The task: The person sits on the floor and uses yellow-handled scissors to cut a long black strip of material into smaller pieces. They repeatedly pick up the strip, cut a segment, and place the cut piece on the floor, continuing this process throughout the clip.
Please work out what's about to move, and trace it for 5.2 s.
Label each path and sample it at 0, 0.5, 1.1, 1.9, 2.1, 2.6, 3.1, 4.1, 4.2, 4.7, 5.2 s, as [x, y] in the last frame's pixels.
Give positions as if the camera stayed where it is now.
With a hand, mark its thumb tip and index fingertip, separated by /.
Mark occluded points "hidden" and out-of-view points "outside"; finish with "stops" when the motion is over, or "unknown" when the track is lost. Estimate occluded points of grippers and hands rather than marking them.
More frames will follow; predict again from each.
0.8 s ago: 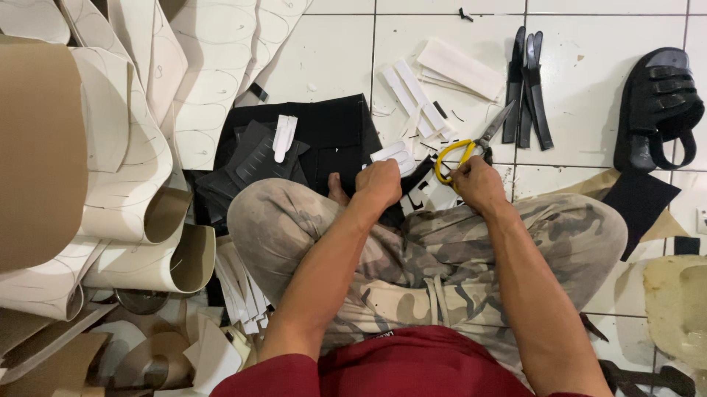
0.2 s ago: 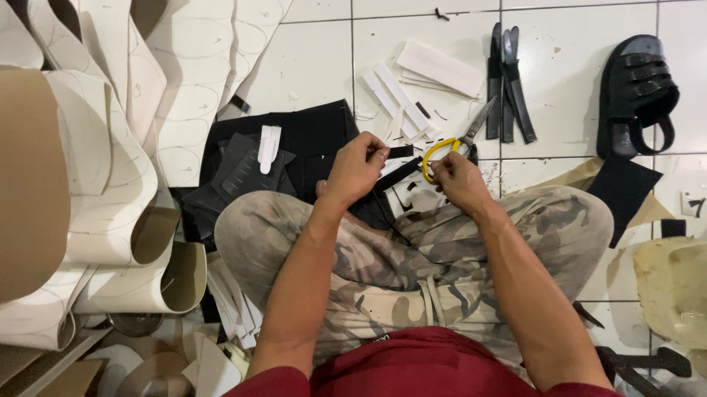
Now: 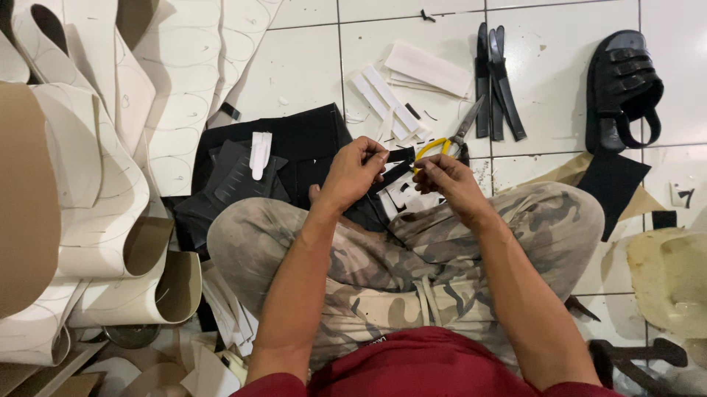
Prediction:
yellow-handled scissors: [453, 141] [452, 143] [462, 145] [479, 164] [474, 165] [475, 165] [492, 161] [440, 180] [444, 179] [460, 171] [463, 171]
long black strip: [392, 175] [392, 175] [403, 174] [425, 205] [423, 213] [421, 207] [429, 193] [411, 217] [411, 215] [413, 204] [421, 201]
short black strip with white backing: [397, 156] [372, 161] [377, 166] [377, 166] [377, 166] [377, 166] [377, 166] [377, 166] [377, 166] [377, 166] hidden
thin black offcut: hidden hidden hidden [425, 153] [424, 158] [392, 139] stops
left hand: [384, 157]/[385, 157] [376, 159]/[367, 158] [390, 181]/[389, 172] [432, 193]/[423, 183] [430, 178]/[416, 142] [400, 167]/[389, 144] [431, 192]/[435, 170] [436, 191]/[425, 185] [434, 186]/[421, 180] [427, 174]/[411, 179] [419, 175]/[411, 154]
right hand: [428, 165]/[418, 164] [424, 174]/[446, 161] [438, 171]/[467, 160] [439, 181]/[458, 176] [433, 188]/[451, 179] [434, 185]/[453, 178] [456, 169]/[464, 172] [422, 216]/[424, 205] [421, 215]/[424, 202] [417, 194]/[440, 183] [428, 189]/[442, 183]

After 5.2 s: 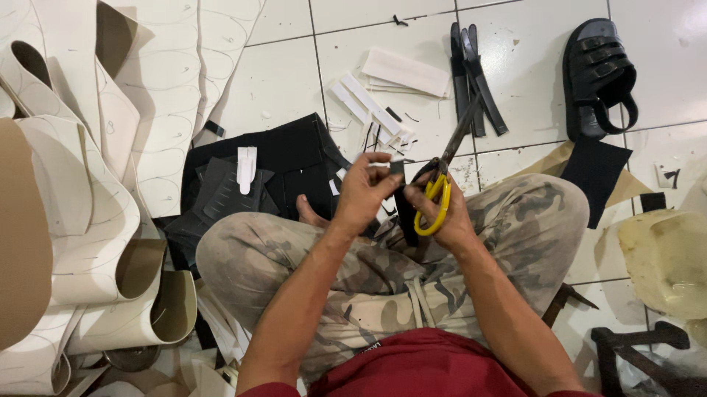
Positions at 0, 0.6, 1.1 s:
yellow-handled scissors: [442, 171] [402, 200] [405, 203]
left hand: [400, 178]/[390, 158] [379, 160]/[371, 148] [376, 158]/[363, 138]
right hand: [409, 192]/[423, 184] [394, 231]/[393, 215] [393, 225]/[395, 213]

